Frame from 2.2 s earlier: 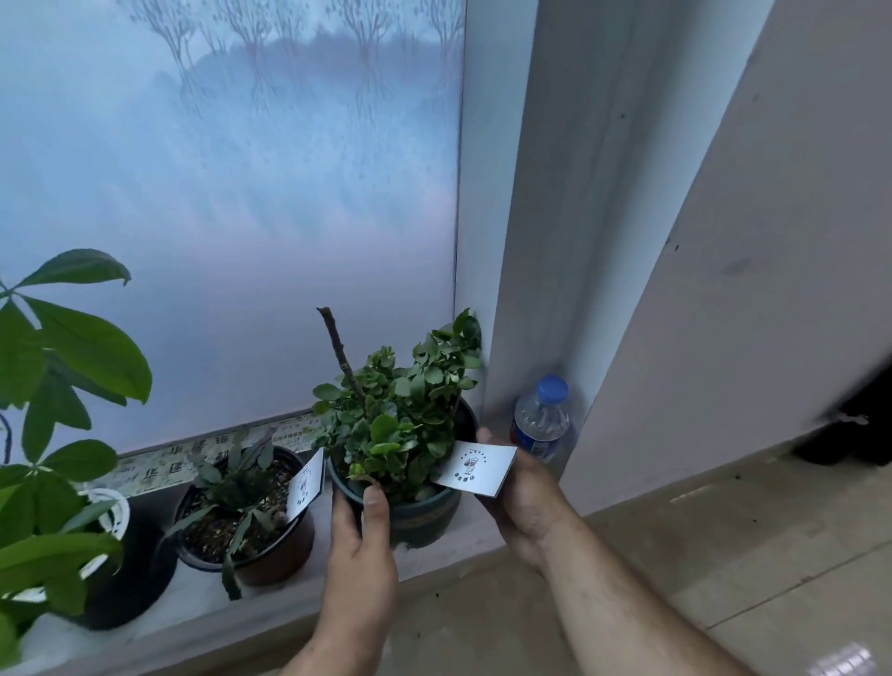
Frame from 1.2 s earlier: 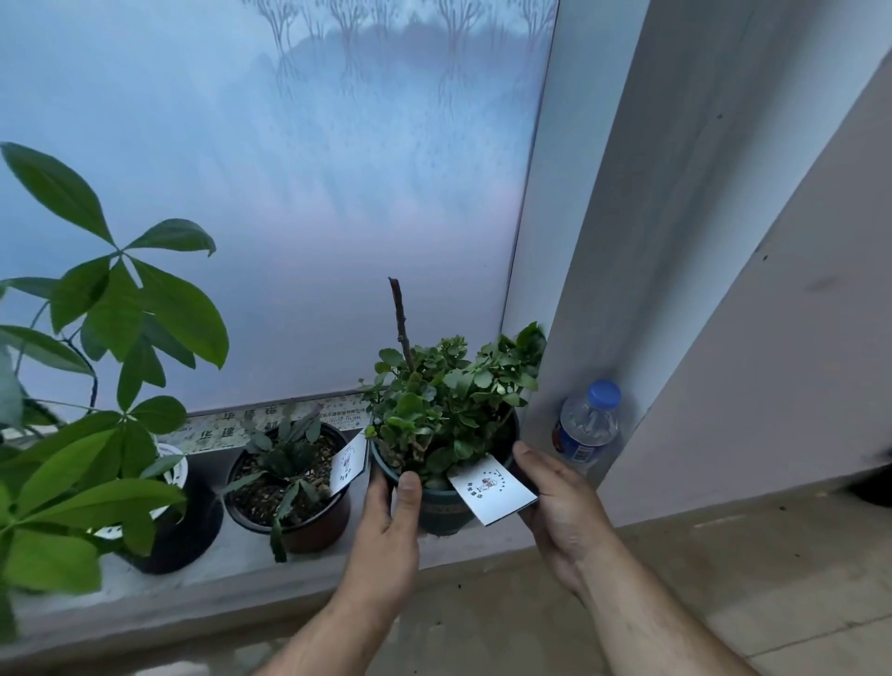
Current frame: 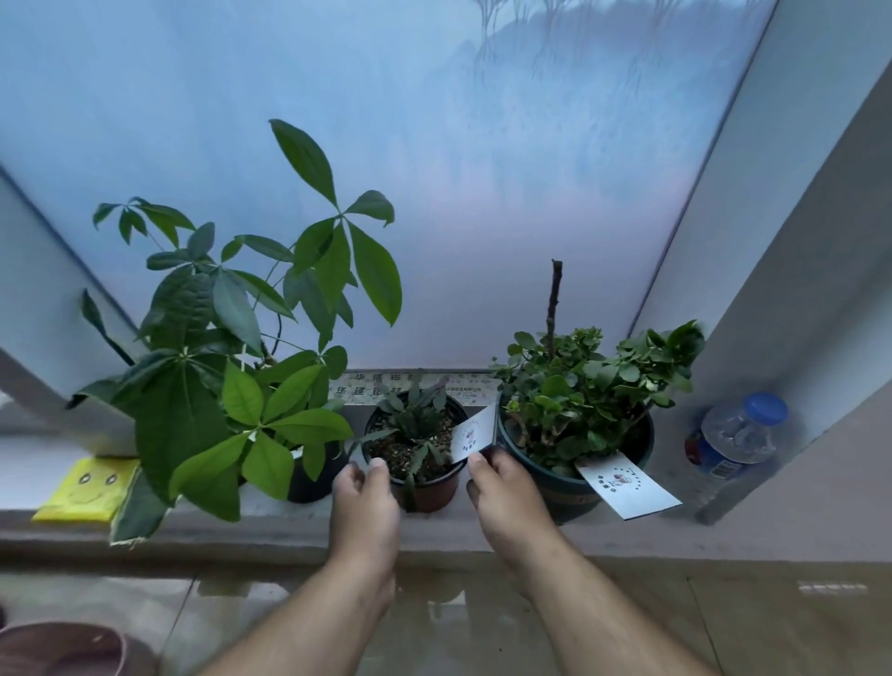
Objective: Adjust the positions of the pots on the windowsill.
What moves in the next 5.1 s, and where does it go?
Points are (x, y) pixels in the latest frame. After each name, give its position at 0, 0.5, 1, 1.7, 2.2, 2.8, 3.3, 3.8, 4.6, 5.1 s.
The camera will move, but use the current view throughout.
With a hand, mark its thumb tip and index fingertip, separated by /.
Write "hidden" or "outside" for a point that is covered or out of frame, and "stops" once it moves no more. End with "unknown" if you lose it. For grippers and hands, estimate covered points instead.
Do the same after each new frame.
money tree in black pot with white rim: (304, 457) (304, 457) (304, 457) (304, 457) (304, 457) (304, 457) (270, 472) (295, 459) (301, 449) (298, 448)
left hand: (377, 455)/(380, 456) (346, 429)/(355, 430) (395, 468)/(398, 451) (386, 452)/(404, 449) (368, 483)/(371, 474) (218, 552)/(224, 539) (229, 469)/(225, 460) (277, 467)/(258, 469) (276, 445)/(285, 430) (274, 437)/(293, 424)
right hand: (470, 448)/(452, 453) (445, 490)/(445, 461) (456, 459)/(454, 440) (462, 458)/(457, 443) (427, 525)/(421, 539) (319, 468)/(313, 469) (287, 438)/(299, 425) (318, 459)/(304, 450) (334, 440)/(317, 439) (331, 446)/(321, 440)

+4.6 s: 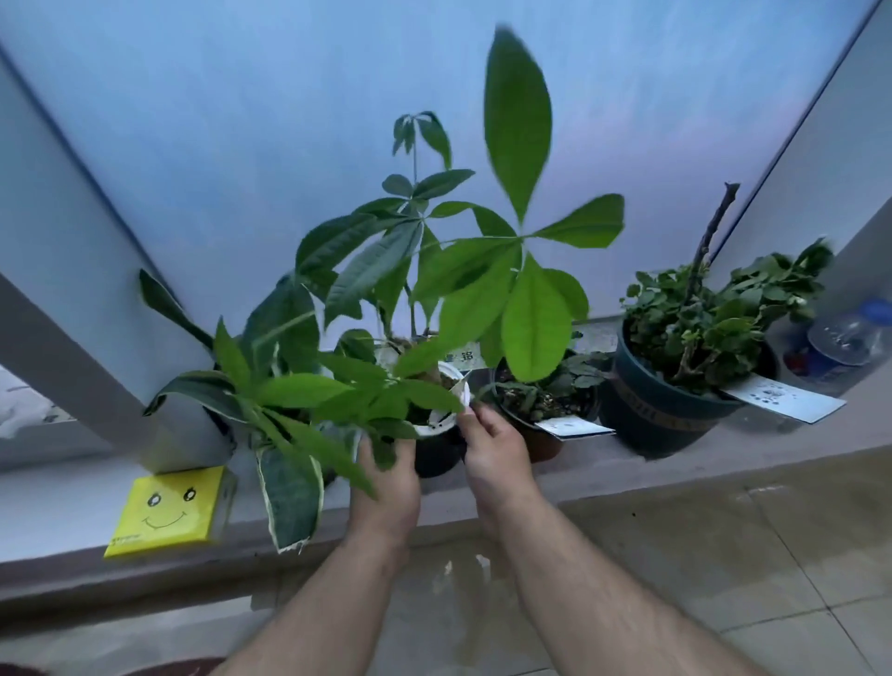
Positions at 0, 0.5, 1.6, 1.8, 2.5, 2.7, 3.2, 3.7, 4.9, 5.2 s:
snake plant in clear pot: (279, 439) (279, 439) (279, 439) (284, 445) (301, 447) (301, 447) (296, 448) (295, 452) (308, 444) (308, 444)
left hand: (407, 421)/(413, 403) (398, 413)/(406, 398) (201, 440)/(204, 438) (254, 438)/(258, 428) (270, 454)/(293, 460) (263, 447)/(294, 451) (264, 466)/(277, 470) (223, 468)/(230, 453) (371, 447)/(374, 415) (413, 465)/(400, 406)
right hand: (457, 407)/(439, 410) (455, 415)/(443, 410) (335, 418)/(322, 437) (311, 416)/(294, 417) (336, 434)/(324, 430) (342, 420)/(325, 423) (329, 446)/(327, 446) (318, 426)/(311, 425) (454, 415)/(458, 410) (439, 396)/(436, 385)

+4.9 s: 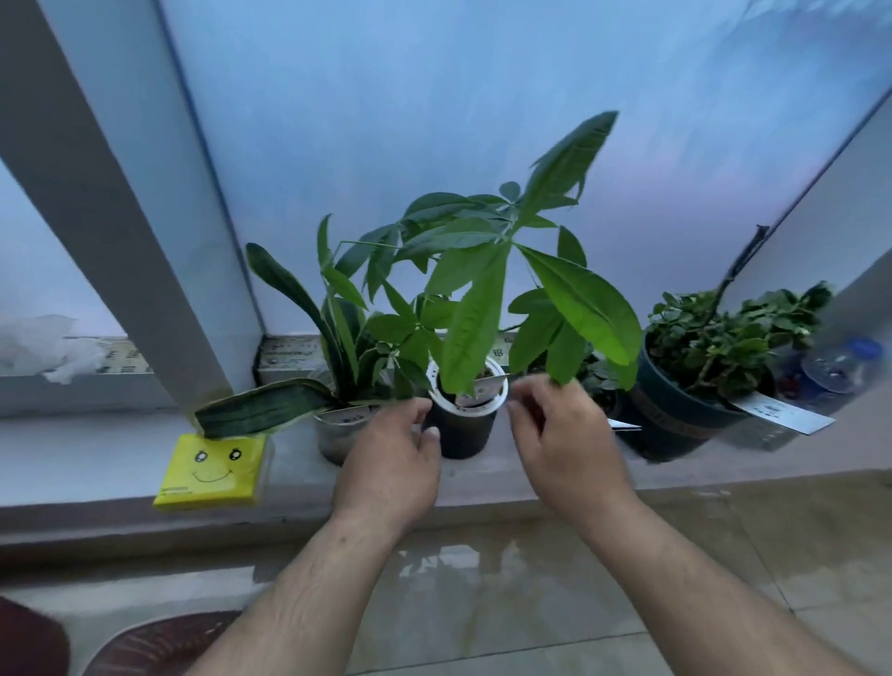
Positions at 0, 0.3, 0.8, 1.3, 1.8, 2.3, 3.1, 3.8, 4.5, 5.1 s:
jade plant in dark green pot: (700, 382) (700, 382) (700, 382) (700, 382) (700, 382) (700, 382) (700, 382) (686, 383) (675, 381) (677, 391)
left hand: (432, 421)/(431, 394) (464, 442)/(451, 390) (462, 451)/(458, 398) (465, 403)/(447, 387) (457, 422)/(454, 417) (576, 452)/(564, 399) (563, 477)/(564, 424) (720, 396)/(689, 377) (706, 402)/(663, 379) (741, 497)/(696, 447)
right hand: (511, 399)/(512, 395) (491, 383)/(485, 374) (498, 386)/(499, 403) (524, 396)/(537, 409) (637, 410)/(629, 364) (622, 426)/(605, 430) (654, 445)/(629, 401) (802, 412)/(767, 411) (800, 421)/(778, 412) outside/(883, 373)

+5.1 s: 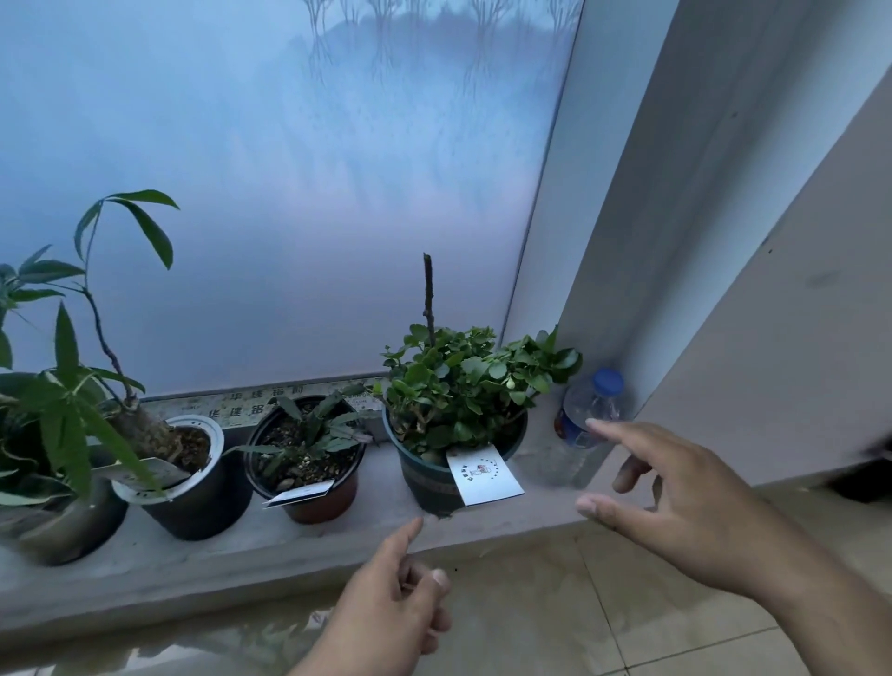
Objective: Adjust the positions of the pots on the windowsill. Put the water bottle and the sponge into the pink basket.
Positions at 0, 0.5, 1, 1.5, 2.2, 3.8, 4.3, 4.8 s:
clear water bottle with blue cap: (585, 411) (581, 414) hidden hidden outside outside stops
left hand: (438, 577)/(419, 511) (371, 580)/(373, 528) unknown
right hand: (579, 504)/(577, 418) (594, 392)/(600, 389) unknown

